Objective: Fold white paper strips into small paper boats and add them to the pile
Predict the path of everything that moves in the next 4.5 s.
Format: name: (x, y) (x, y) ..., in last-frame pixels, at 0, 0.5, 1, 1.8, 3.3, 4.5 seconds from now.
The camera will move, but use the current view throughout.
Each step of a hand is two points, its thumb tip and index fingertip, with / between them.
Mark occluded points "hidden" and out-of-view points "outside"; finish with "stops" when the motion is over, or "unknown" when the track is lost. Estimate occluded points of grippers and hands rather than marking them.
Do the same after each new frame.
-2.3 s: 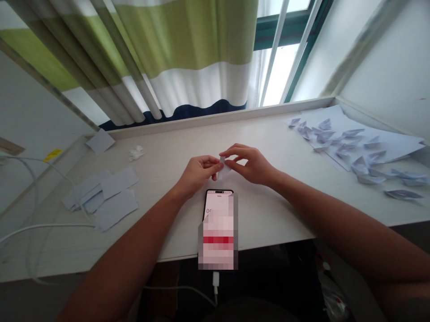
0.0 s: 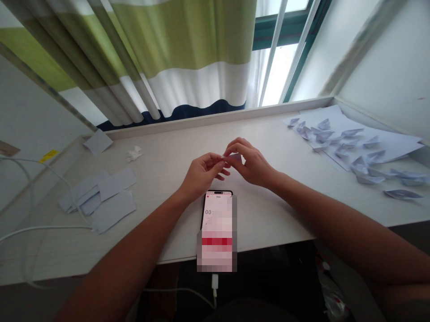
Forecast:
left hand: (231, 162)/(226, 162) (226, 159)/(221, 157) (220, 161)/(219, 157) (221, 161)/(218, 155) (223, 158)/(219, 159) (226, 162)/(224, 166)
right hand: (225, 158)/(226, 160) (223, 163)/(220, 163) (222, 163)/(220, 158) (222, 163)/(220, 158) (222, 161)/(218, 157) (220, 168)/(224, 170)

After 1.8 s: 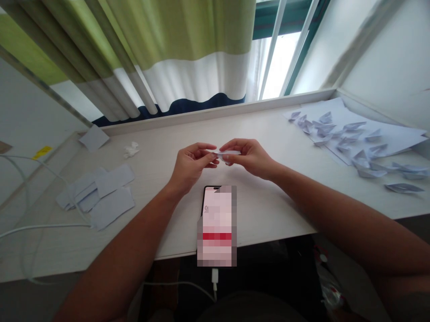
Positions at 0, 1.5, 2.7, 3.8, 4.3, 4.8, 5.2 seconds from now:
small folded white paper: (225, 154) (230, 152) (228, 162) (225, 161) (229, 157) (235, 157) (233, 145)
left hand: (220, 155)/(217, 149) (222, 153)/(218, 154) (225, 157)/(223, 162) (227, 158)/(224, 161) (225, 160)/(225, 160) stops
right hand: (221, 158)/(219, 153) (221, 156)/(217, 152) (219, 164)/(223, 165) (222, 161)/(224, 164) (220, 161)/(224, 162) (223, 150)/(227, 152) (223, 148)/(229, 146)

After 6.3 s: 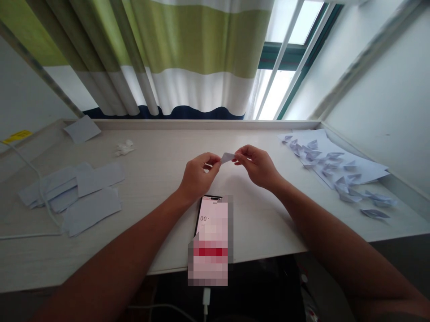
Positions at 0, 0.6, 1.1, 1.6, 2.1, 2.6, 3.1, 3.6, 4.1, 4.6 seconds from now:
small folded white paper: (227, 157) (227, 157) (227, 158) (227, 159) (221, 165) (227, 165) (227, 169) (224, 166) (225, 163) (226, 161)
left hand: (221, 163)/(222, 163) (224, 165)/(222, 164) (226, 165)/(223, 164) (227, 165)/(222, 159) (228, 168)/(224, 166) (235, 171)/(228, 167) (228, 169)/(226, 163) (225, 164)/(227, 158) (232, 169)/(225, 157) (236, 169)/(228, 164)
right hand: (231, 154)/(236, 159) (232, 155)/(232, 155) (234, 156)/(236, 156) (233, 160)/(236, 154) (224, 166)/(228, 164) (227, 168)/(228, 162) (225, 169)/(225, 168) (226, 164)/(221, 163) (225, 167)/(229, 164) (226, 162)/(225, 158)

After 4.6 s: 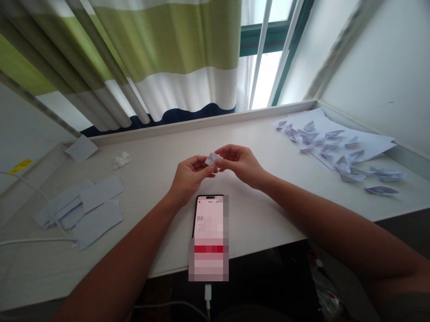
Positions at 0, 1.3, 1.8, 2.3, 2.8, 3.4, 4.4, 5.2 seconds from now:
small folded white paper: (213, 160) (221, 168) (220, 168) (218, 166) (211, 160) (210, 159) (213, 163) (215, 163)
left hand: (223, 166)/(217, 162) (225, 166)/(221, 172) (221, 163)/(220, 169) (227, 171)/(219, 172) (214, 158)/(212, 162) (213, 166)/(210, 156) (216, 161)/(209, 155) (215, 160)/(213, 162)
right hand: (211, 161)/(213, 156) (215, 155)/(222, 169) (214, 154)/(225, 167) (215, 156)/(227, 167) (214, 168)/(208, 159) (214, 164)/(212, 162) (211, 162)/(221, 161) (213, 159)/(213, 162)

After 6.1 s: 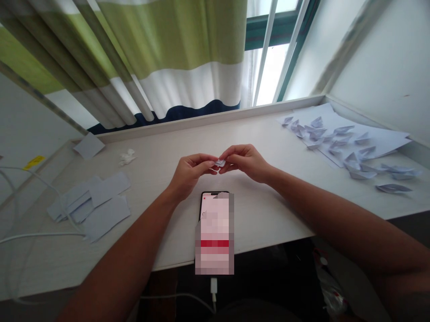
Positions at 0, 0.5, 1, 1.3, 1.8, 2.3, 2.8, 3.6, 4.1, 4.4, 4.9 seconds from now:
left hand: (219, 161)/(219, 160) (223, 165)/(217, 161) (215, 160)/(215, 156) (213, 160)/(211, 158) (215, 160)/(213, 159) (219, 163)/(211, 156) (220, 157)/(217, 155) (225, 162)/(220, 163) (226, 169)/(222, 163) (224, 167)/(221, 159) (218, 159)/(215, 158)
right hand: (222, 161)/(221, 160) (218, 161)/(227, 157) (220, 160)/(217, 156) (220, 160)/(217, 157) (220, 164)/(217, 162) (218, 157)/(220, 161) (214, 164)/(222, 168) stops

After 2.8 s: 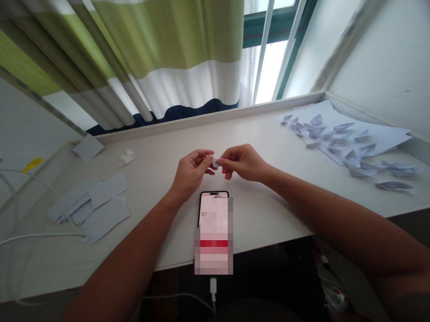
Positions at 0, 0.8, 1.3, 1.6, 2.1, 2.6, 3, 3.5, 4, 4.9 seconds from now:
small folded white paper: (215, 163) (219, 161) (220, 162) (219, 163) (215, 162) (217, 163) (221, 167) (216, 157) (219, 155) (215, 155)
left hand: (218, 157)/(215, 155) (224, 162)/(218, 163) (224, 169)/(220, 163) (223, 167)/(220, 159) (217, 159)/(213, 158) (224, 166)/(218, 158) (226, 167)/(223, 168) (214, 153)/(212, 157) (219, 159)/(212, 160) (218, 161)/(210, 160)
right hand: (212, 164)/(220, 168) (213, 161)/(223, 164) (216, 162)/(223, 163) (214, 163)/(219, 161) (215, 163)/(216, 164) (213, 163)/(217, 167) (215, 167)/(221, 169) (217, 151)/(220, 158) (221, 147)/(223, 152) (217, 160)/(215, 156)

